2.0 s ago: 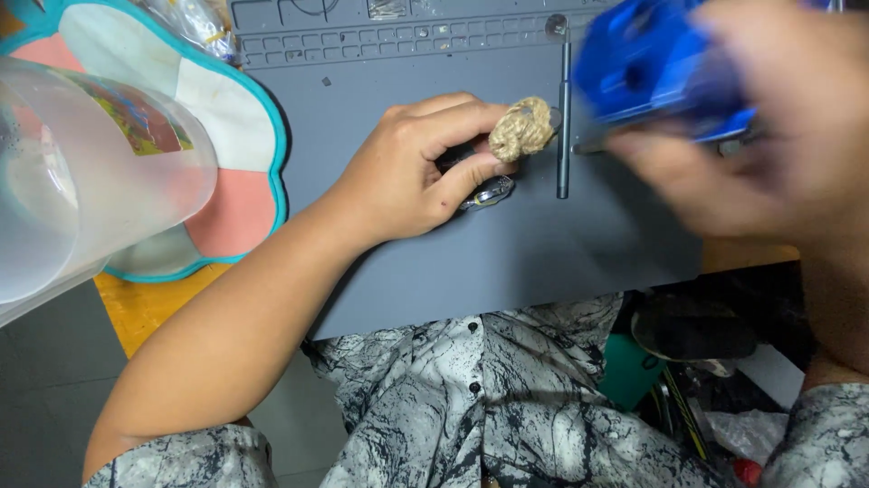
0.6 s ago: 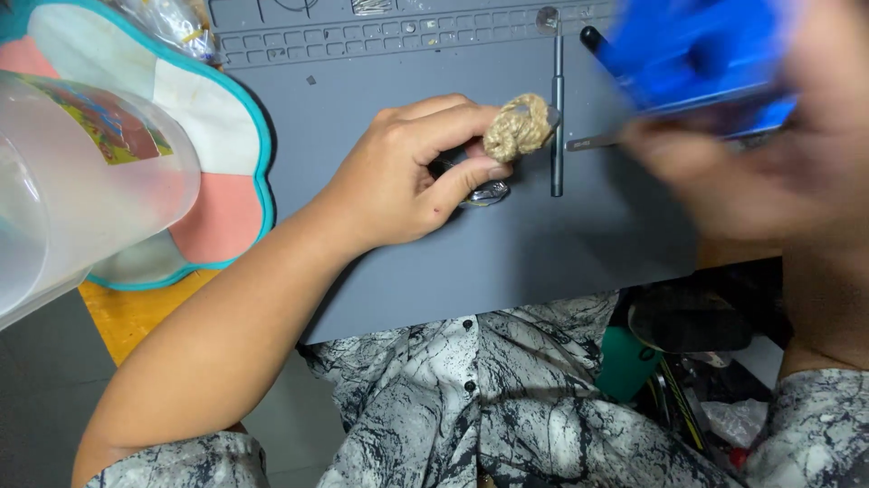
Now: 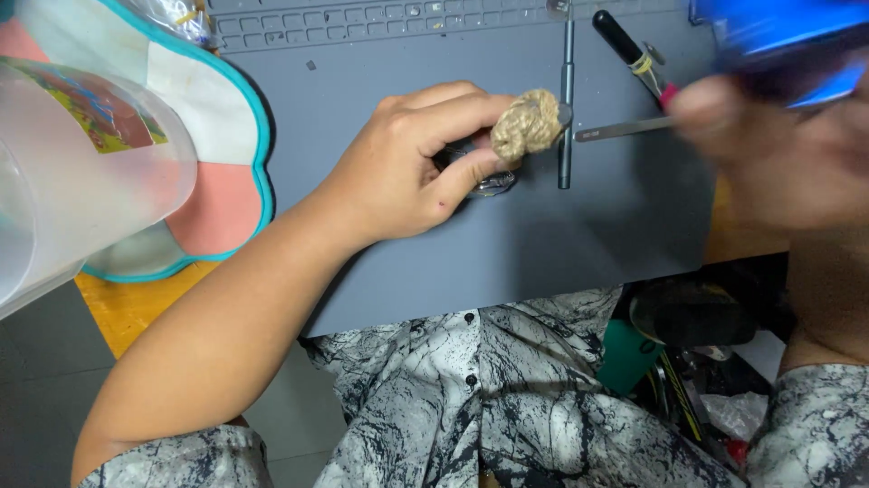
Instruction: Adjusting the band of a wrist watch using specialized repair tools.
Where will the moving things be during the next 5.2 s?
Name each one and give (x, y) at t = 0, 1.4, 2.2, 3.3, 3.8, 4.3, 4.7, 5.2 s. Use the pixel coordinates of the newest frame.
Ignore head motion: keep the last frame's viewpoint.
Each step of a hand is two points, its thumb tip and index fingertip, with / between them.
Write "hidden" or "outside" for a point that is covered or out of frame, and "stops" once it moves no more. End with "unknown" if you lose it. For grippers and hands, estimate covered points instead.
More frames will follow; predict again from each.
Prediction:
blue hexagonal metal tool: (787, 43) (566, 47) (587, 45) stops
twine-wrapped metal punch: (524, 127) (461, 74) (422, 59) stops
metal wristwatch with yellow rubber band: (489, 176) (478, 186) (497, 205) (500, 156) (499, 155) (478, 154) (493, 149) (472, 147)
left hand: (500, 163)/(526, 118) (429, 118)/(410, 105) (486, 195)/(474, 164) (489, 163)/(494, 125) (489, 172)/(482, 152) (483, 167)/(466, 166) (491, 162)/(465, 173) (482, 158)/(462, 172)
right hand: (672, 112)/(693, 68) (501, 146)/(508, 134) (511, 171)/(513, 168) (505, 185)/(522, 132) (511, 188)/(523, 150) (503, 174)/(505, 157) (512, 196)/(524, 173) (493, 171)/(498, 158)

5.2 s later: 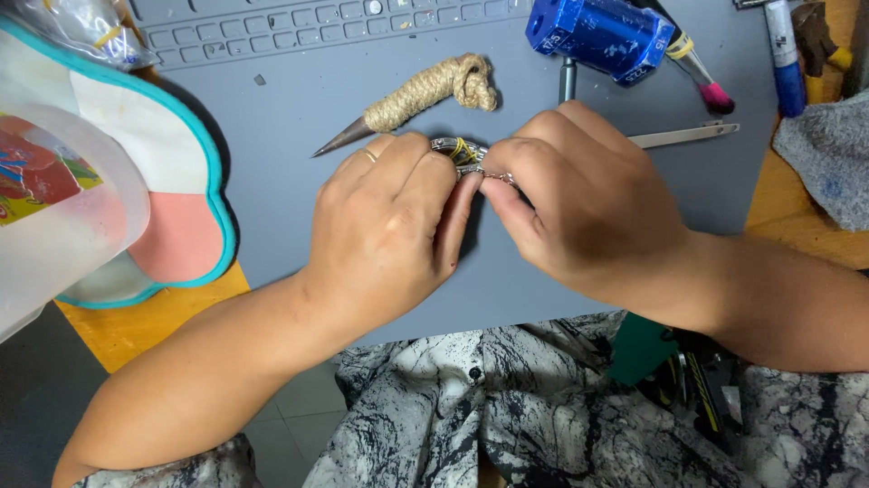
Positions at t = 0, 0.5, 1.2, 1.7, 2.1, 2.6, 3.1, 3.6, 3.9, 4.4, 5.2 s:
metal wristwatch with yellow rubber band: (462, 155) (453, 147) (465, 130) (474, 192) (472, 138) (470, 134) (473, 135) (472, 138) (479, 134) (484, 138) (479, 161)
left hand: (473, 170)/(447, 190) (468, 161)/(448, 188) (469, 181)/(476, 146) (482, 246)/(508, 134) (472, 202)/(498, 137) (460, 169)/(490, 99) (491, 185)/(500, 121) (497, 194)/(499, 119) (479, 179)/(482, 133) (482, 199)/(489, 119) (471, 189)/(498, 108)
right hand: (490, 179)/(494, 169) (487, 173)/(492, 164) (498, 135)/(522, 134) (527, 167)/(527, 192) (496, 177)/(505, 138) (488, 203)/(506, 95) (523, 171)/(510, 80) (521, 159)/(513, 100) (516, 151)/(505, 108) (519, 149)/(512, 105) (492, 165)/(504, 152)

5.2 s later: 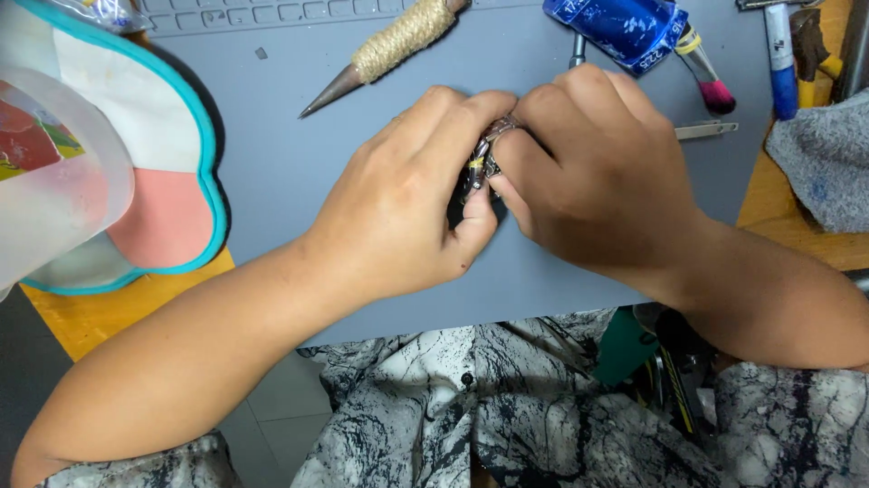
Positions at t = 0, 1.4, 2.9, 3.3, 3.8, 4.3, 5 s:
metal wristwatch with yellow rubber band: (486, 156) (470, 139) (461, 154) (480, 134) (521, 163) (537, 201) (550, 238)
left hand: (478, 183)/(510, 102) (471, 166)/(514, 104) (498, 163)/(487, 125) (484, 157)/(502, 95) (533, 253)/(531, 210) (496, 191)/(528, 178) (487, 164)/(530, 172)
right hand: (496, 162)/(510, 149) (502, 157)/(519, 108) (507, 187)/(555, 197) (571, 163)/(580, 156) (539, 289)/(563, 231) (541, 208)/(543, 142) (554, 163)/(540, 129)

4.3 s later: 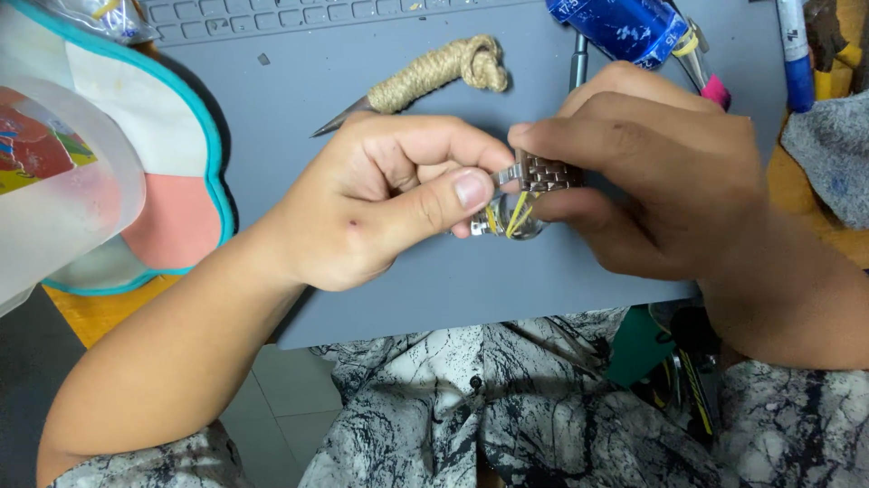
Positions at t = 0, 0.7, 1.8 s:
metal wristwatch with yellow rubber band: (516, 203) (529, 241) (513, 76)
left hand: (474, 193)/(508, 180) (463, 167)/(509, 174) (482, 176)/(504, 198)
right hand: (520, 210)/(521, 144) (532, 165)/(519, 130) (528, 205)/(552, 205)

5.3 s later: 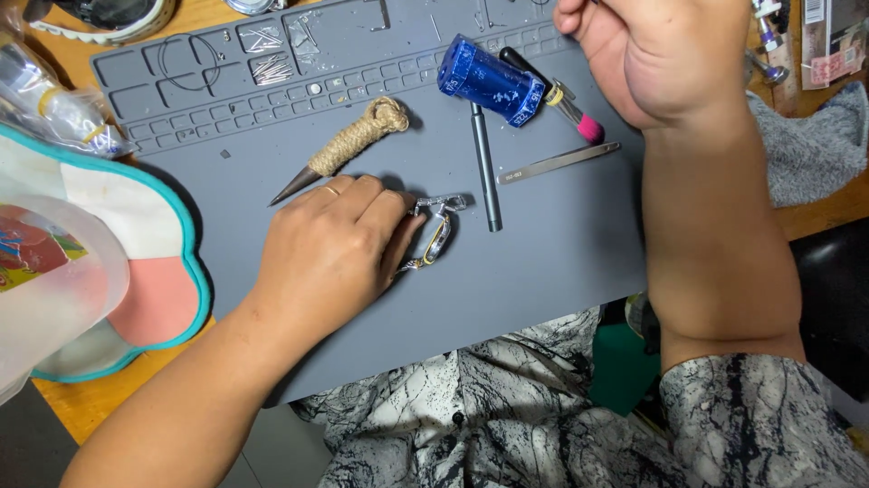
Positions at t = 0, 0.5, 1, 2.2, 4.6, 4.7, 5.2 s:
metal wristwatch with yellow rubber band: (434, 235) (435, 233) (434, 231) (432, 231) (416, 225) (418, 224) (408, 227)
blue and white marker: hidden (643, 91) (636, 55) (662, 102) stops
left hand: (411, 210)/(398, 203) (412, 211)/(391, 213) (417, 218)/(399, 216) (416, 226)/(395, 223) (386, 203)/(380, 186) (382, 196)/(380, 185) (378, 195)/(361, 192)

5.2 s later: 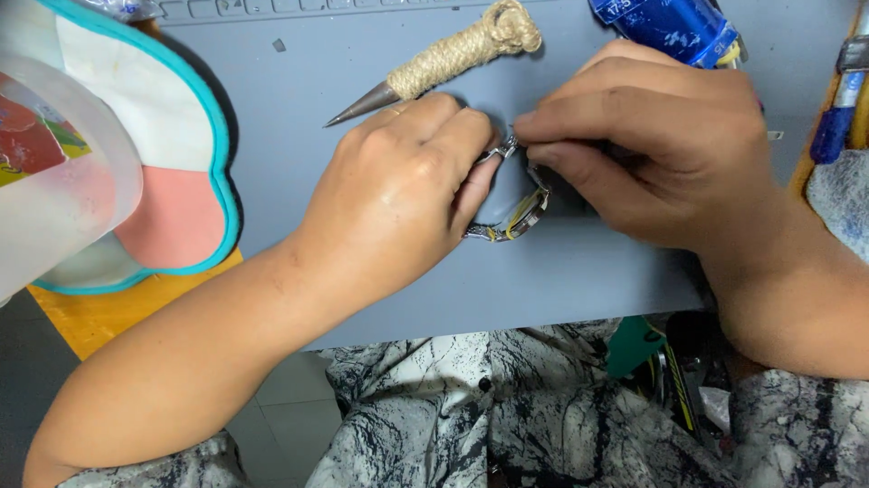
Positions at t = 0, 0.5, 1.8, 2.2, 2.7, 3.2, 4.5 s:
blue hexagonal metal tool: (668, 27) (668, 27) (668, 27) (668, 27) (668, 27) (671, 22) (689, 200)
metal wristwatch with yellow rubber band: (521, 207) (520, 210) (532, 211) (534, 217) (535, 222) (532, 215) (526, 215)
left hand: (487, 157)/(471, 150) (481, 156)/(472, 147) (500, 161)/(488, 162) (507, 167)/(496, 163) (509, 175)/(508, 165) (510, 179)/(502, 175) (504, 177)/(490, 178)
right hand: (537, 148)/(526, 133) (516, 166)/(512, 163) (524, 165)/(513, 153) (525, 160)/(522, 142) (540, 172)/(528, 182) (664, 76)/outside (643, 204)/(677, 121)

